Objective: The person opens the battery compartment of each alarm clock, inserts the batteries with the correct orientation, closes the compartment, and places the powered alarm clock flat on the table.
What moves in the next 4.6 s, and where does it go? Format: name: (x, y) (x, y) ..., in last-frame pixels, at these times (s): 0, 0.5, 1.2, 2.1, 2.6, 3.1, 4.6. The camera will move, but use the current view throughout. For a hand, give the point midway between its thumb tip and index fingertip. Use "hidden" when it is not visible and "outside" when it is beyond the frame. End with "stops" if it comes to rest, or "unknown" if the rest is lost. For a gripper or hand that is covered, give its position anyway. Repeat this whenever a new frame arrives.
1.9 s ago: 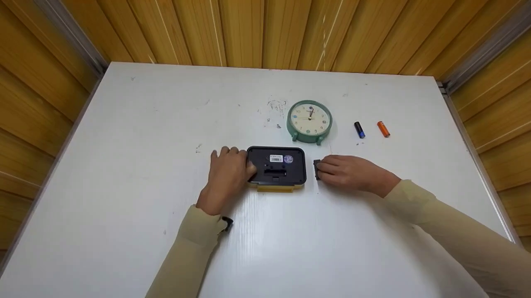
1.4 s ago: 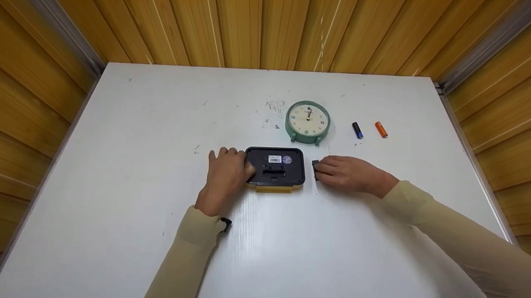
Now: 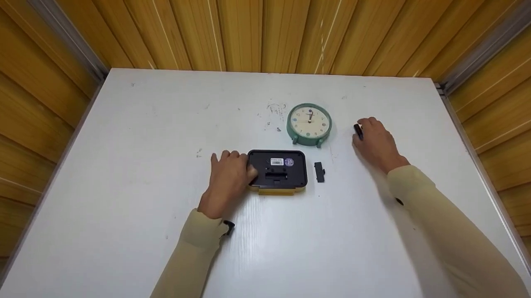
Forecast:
blue and black battery: (358, 131) (355, 129) (356, 129) (357, 123) (354, 126) (356, 126) (327, 140)
right hand: (363, 132) (362, 130) (361, 131) (361, 125) (359, 128) (360, 129) (331, 144)

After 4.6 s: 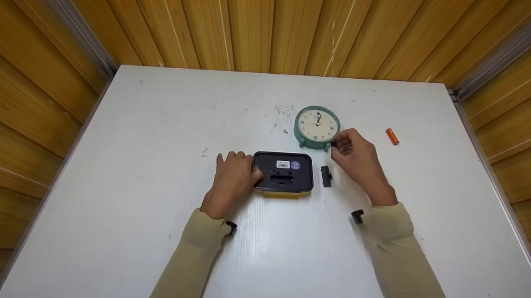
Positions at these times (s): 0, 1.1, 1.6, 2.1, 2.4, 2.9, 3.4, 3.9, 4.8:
blue and black battery: (335, 144) (316, 152) (307, 156) (299, 160) (294, 164) (290, 170) (294, 173) (295, 176) (287, 179)
right hand: (339, 148) (319, 156) (309, 160) (302, 164) (298, 169) (293, 175) (297, 177) (304, 179) (299, 181)

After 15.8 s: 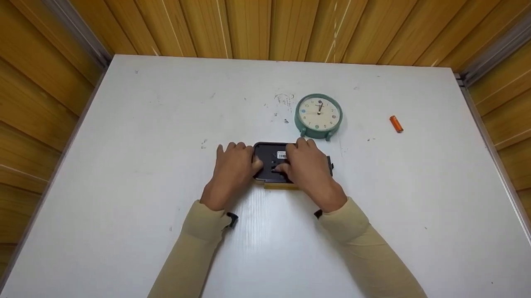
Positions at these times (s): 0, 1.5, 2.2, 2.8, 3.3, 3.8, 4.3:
right hand: (287, 166) (333, 167) (332, 170) (333, 170) (329, 173) (329, 171) (331, 167)

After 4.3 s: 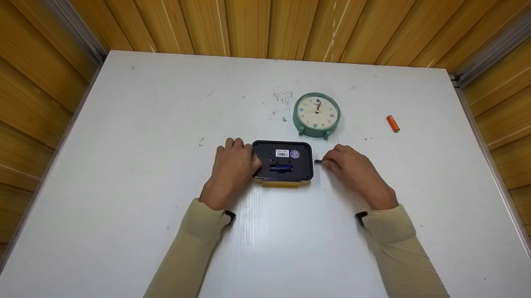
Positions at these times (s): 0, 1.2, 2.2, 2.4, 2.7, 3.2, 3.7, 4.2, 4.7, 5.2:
black battery compartment cover: (320, 162) (283, 154) (280, 163) (278, 165) stops
right hand: (328, 166) (291, 160) (289, 171) (287, 173) stops

